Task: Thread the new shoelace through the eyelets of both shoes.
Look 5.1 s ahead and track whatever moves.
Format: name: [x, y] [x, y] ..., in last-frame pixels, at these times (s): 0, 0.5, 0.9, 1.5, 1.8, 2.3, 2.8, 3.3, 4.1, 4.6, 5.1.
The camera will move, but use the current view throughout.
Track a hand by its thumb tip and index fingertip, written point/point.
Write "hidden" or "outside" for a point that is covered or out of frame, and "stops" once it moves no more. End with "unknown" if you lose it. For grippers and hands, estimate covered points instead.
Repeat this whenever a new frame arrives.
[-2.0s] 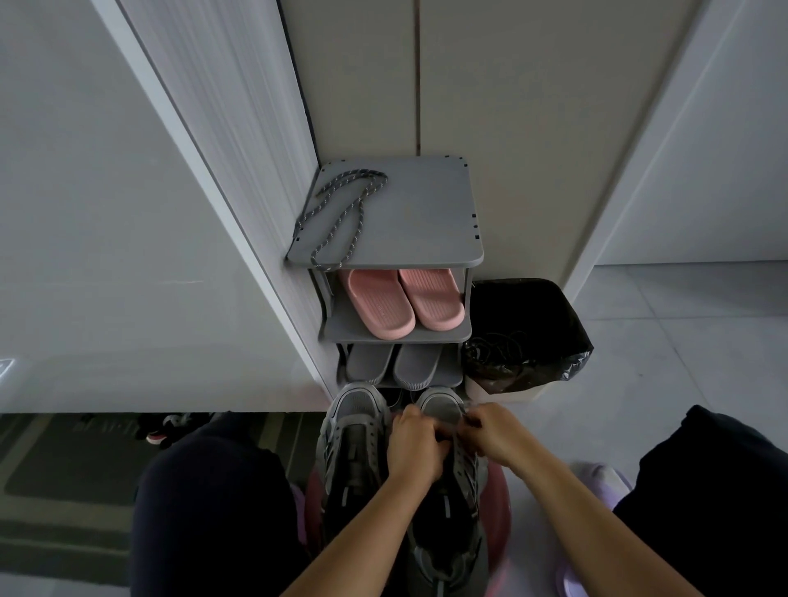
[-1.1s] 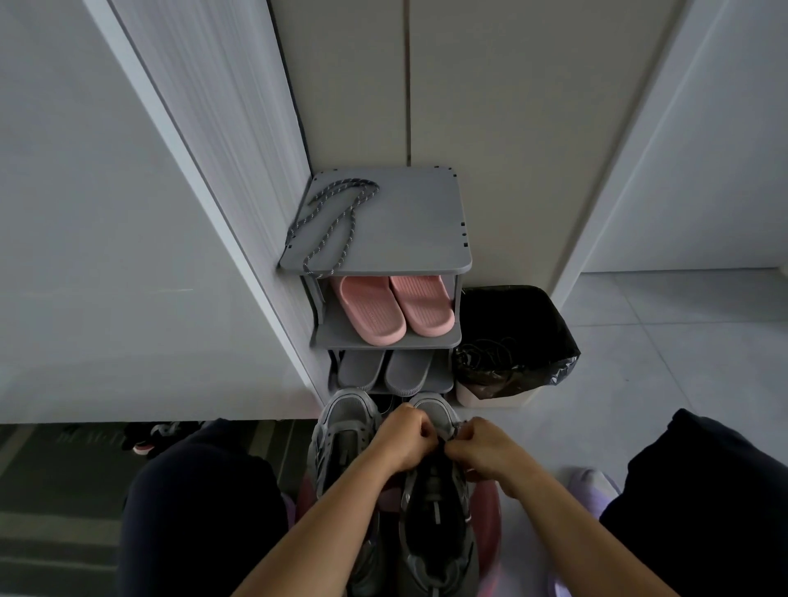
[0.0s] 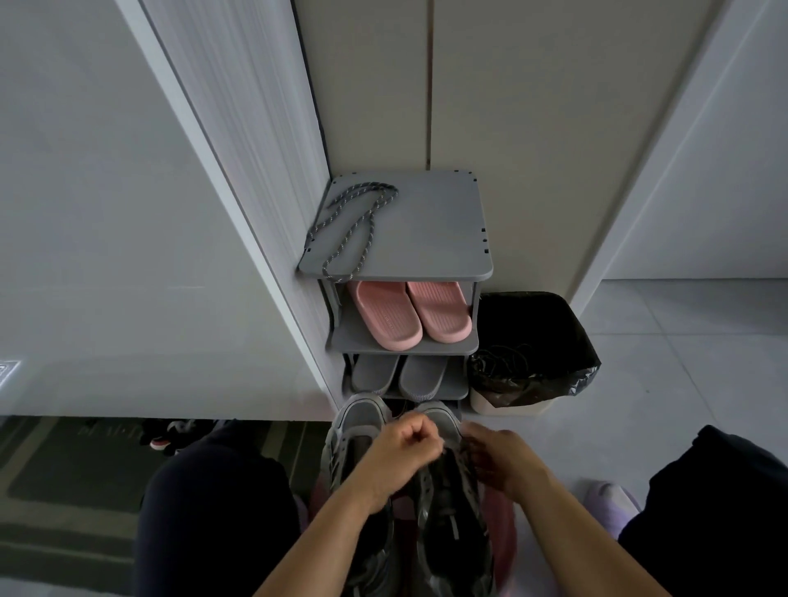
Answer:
gray sneaker: [451, 505] [448, 502] [448, 502] [447, 508] [452, 508] [444, 506] [453, 506] [449, 509] [452, 507] [450, 503] [450, 487]
speckled gray shoelace: [448, 443] [405, 394] [438, 408] [452, 439] [450, 443] [444, 442] [485, 386] [443, 396] [452, 404] [478, 432] [474, 425]
left hand: [450, 449]/[439, 450] [382, 339]/[379, 322] [419, 397]/[434, 394] [439, 438]/[426, 441] [442, 436]/[437, 454] [421, 425]/[425, 409] [438, 450]/[435, 429] [433, 358]/[453, 341] [454, 464]/[436, 425] [420, 423]/[410, 423] [417, 406]/[419, 402]
right hand: [453, 430]/[467, 448] [436, 354]/[431, 354] [467, 401]/[458, 408] [447, 473]/[438, 436] [441, 465]/[434, 436] [452, 447]/[442, 441] [515, 335]/[511, 324] [447, 432]/[440, 433] [452, 365]/[444, 382] [499, 415]/[498, 425] [477, 422]/[479, 434]

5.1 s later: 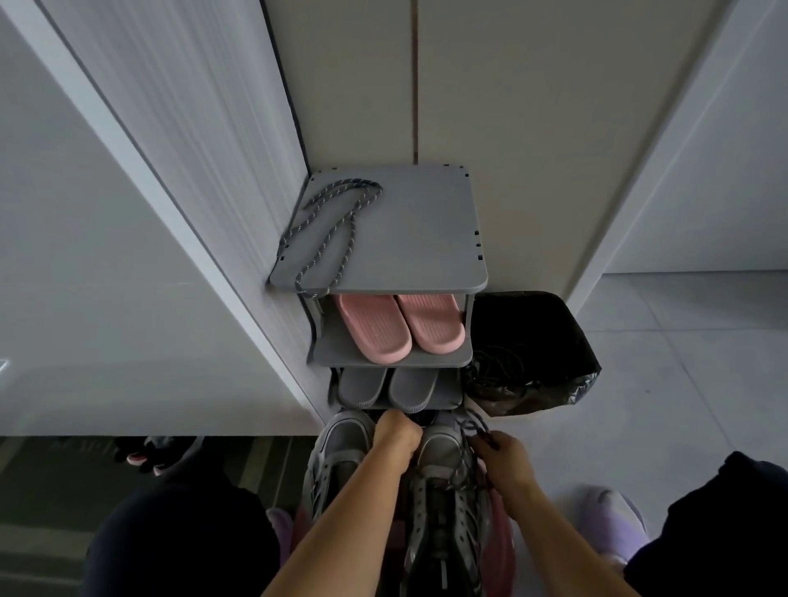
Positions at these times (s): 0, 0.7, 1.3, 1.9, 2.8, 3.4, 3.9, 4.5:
gray sneaker: [443, 517] [450, 544] [436, 543] [441, 543] [434, 551] [454, 543] [446, 536] [445, 546]
speckled gray shoelace: [468, 443] [442, 408] [456, 464] [463, 470] [457, 420] [457, 452] [428, 447] [487, 453]
left hand: [407, 422]/[409, 419] [459, 478]/[460, 482] [441, 463]/[451, 483] [421, 451]/[433, 453] [455, 430]/[474, 443] [489, 525]/[452, 448] [461, 499]/[426, 446] [425, 434]/[408, 393]
right hand: [472, 439]/[474, 454] [441, 410]/[430, 442] [426, 496]/[434, 463] [439, 465]/[421, 455] [421, 471]/[425, 447] [454, 456]/[443, 466] [419, 430]/[405, 441] [491, 369]/[478, 375]

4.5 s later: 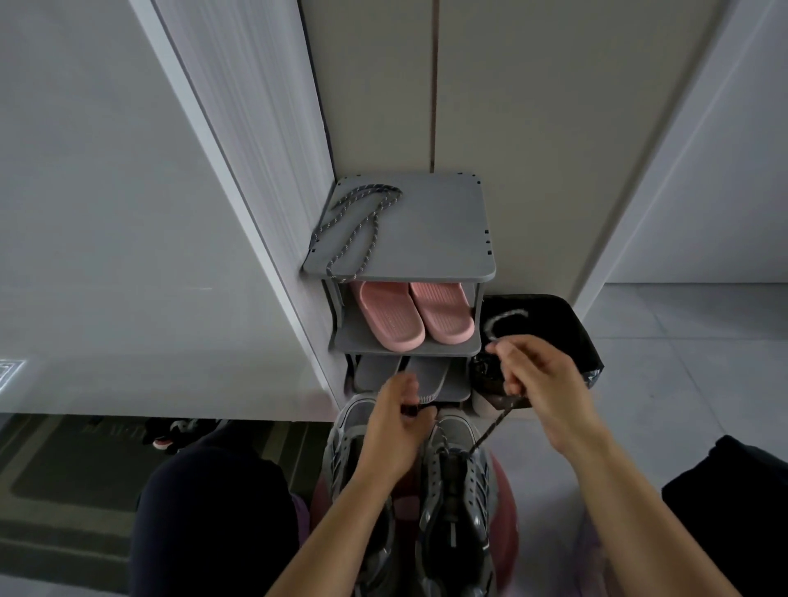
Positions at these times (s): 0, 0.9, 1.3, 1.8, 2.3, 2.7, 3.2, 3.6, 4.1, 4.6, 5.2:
speckled gray shoelace: [492, 421] [468, 418] [432, 433] [433, 432] [440, 436] [450, 446] [481, 420] [449, 440] [504, 422] [492, 469] [456, 457]
left hand: [437, 407]/[422, 371] [408, 425]/[410, 439] [426, 444]/[422, 442] [428, 438]/[420, 436] [441, 451]/[425, 434] [443, 464]/[422, 438] [445, 455]/[434, 435] [443, 469]/[436, 459] [426, 462]/[427, 445] [429, 458]/[434, 447] [426, 450]/[431, 441]
right hand: [497, 346]/[485, 350] [478, 368]/[483, 349] [445, 469]/[435, 469] [438, 463]/[431, 456] [440, 462]/[435, 469] [459, 457]/[461, 460] [532, 418]/[529, 428] [454, 428]/[456, 443] [567, 383]/[575, 388] [511, 447]/[509, 447] [469, 462]/[468, 460]

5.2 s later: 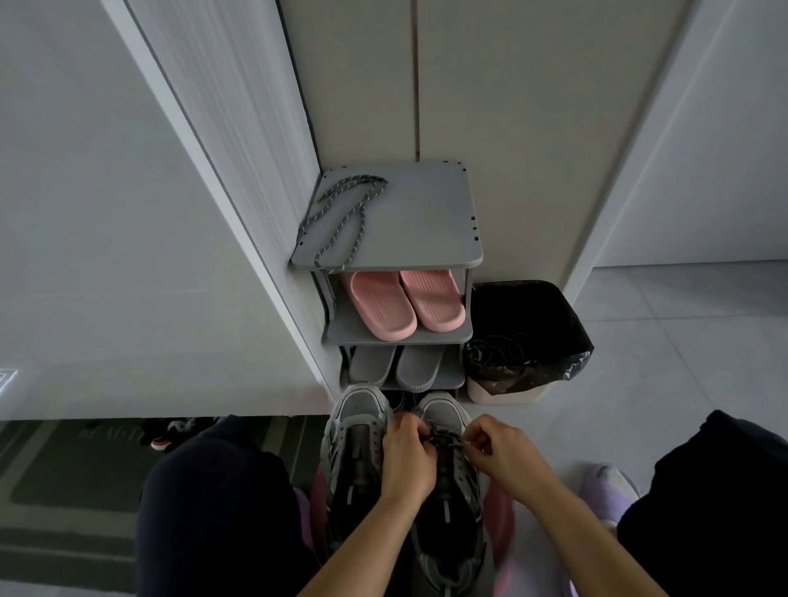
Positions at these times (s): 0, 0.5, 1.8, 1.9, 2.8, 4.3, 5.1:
speckled gray shoelace: [451, 441] [456, 442] [483, 425] [483, 425] [474, 421] [418, 429] [431, 428]
left hand: [421, 436]/[426, 427] [432, 430]/[429, 417] [448, 433]/[446, 429] [448, 435]/[444, 433] [449, 438]/[450, 429] [378, 402]/[378, 408] [406, 406]/[404, 407]
right hand: [464, 445]/[463, 444] [473, 453]/[473, 456] [492, 422]/[504, 422] [496, 426]/[502, 424] [473, 446]/[471, 448] [449, 446]/[466, 458] [451, 442]/[468, 453]

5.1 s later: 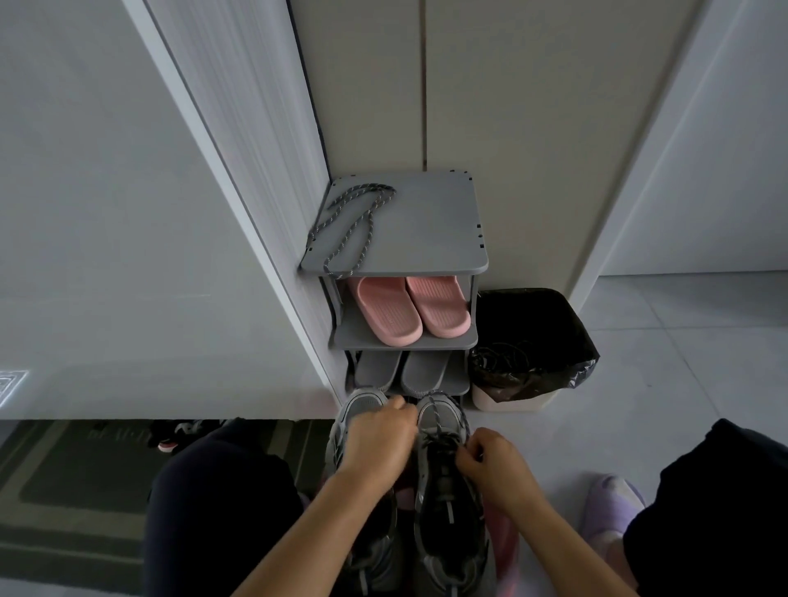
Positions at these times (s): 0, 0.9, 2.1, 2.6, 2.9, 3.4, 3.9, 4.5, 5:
speckled gray shoelace: [436, 433] [440, 444] [459, 419] [473, 408] [466, 433] [466, 433] [460, 435] [403, 436] [449, 444]
left hand: [411, 410]/[409, 412] [411, 429]/[402, 432] [444, 405]/[448, 411] [484, 446]/[490, 451] [466, 438]/[464, 431] [451, 452]/[450, 439] [450, 450]/[451, 440] [303, 399]/[310, 403] [422, 431]/[433, 423]
right hand: [456, 447]/[472, 459] [475, 442]/[484, 454] [470, 435]/[468, 426] [489, 366]/[472, 364] [460, 441]/[465, 444] [467, 448]/[469, 463] [462, 448]/[474, 465] [452, 469]/[458, 473] [454, 468]/[459, 446]

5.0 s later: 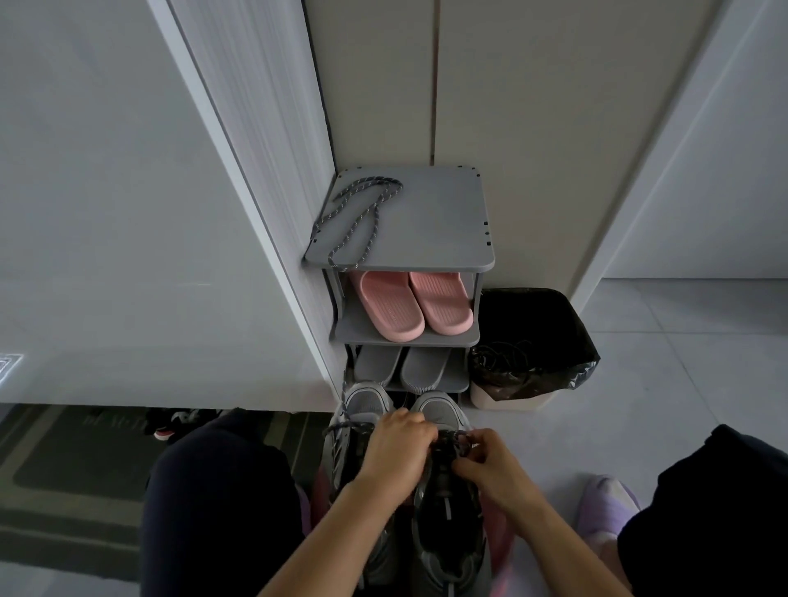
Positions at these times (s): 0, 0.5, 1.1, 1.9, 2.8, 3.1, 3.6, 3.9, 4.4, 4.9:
speckled gray shoelace: [448, 441] [432, 444] [416, 434] [418, 399] [425, 435] [424, 434] [424, 428] [422, 429] [427, 428] [443, 432]
left hand: [422, 427]/[433, 419] [410, 438]/[401, 440] [350, 391]/[347, 393] [421, 368]/[422, 389] [400, 422]/[403, 420] [407, 431]/[408, 427] [412, 435]/[412, 435] [411, 434]/[407, 441] [419, 439]/[416, 440] [407, 443]/[404, 450]
right hand: [453, 465]/[459, 443] [449, 462]/[447, 438] [449, 439]/[456, 439] [405, 427]/[407, 409] [479, 476]/[477, 468] [375, 474]/[375, 469] [446, 435]/[442, 431] [437, 450]/[427, 450] [437, 457]/[423, 460] [463, 442]/[464, 448]

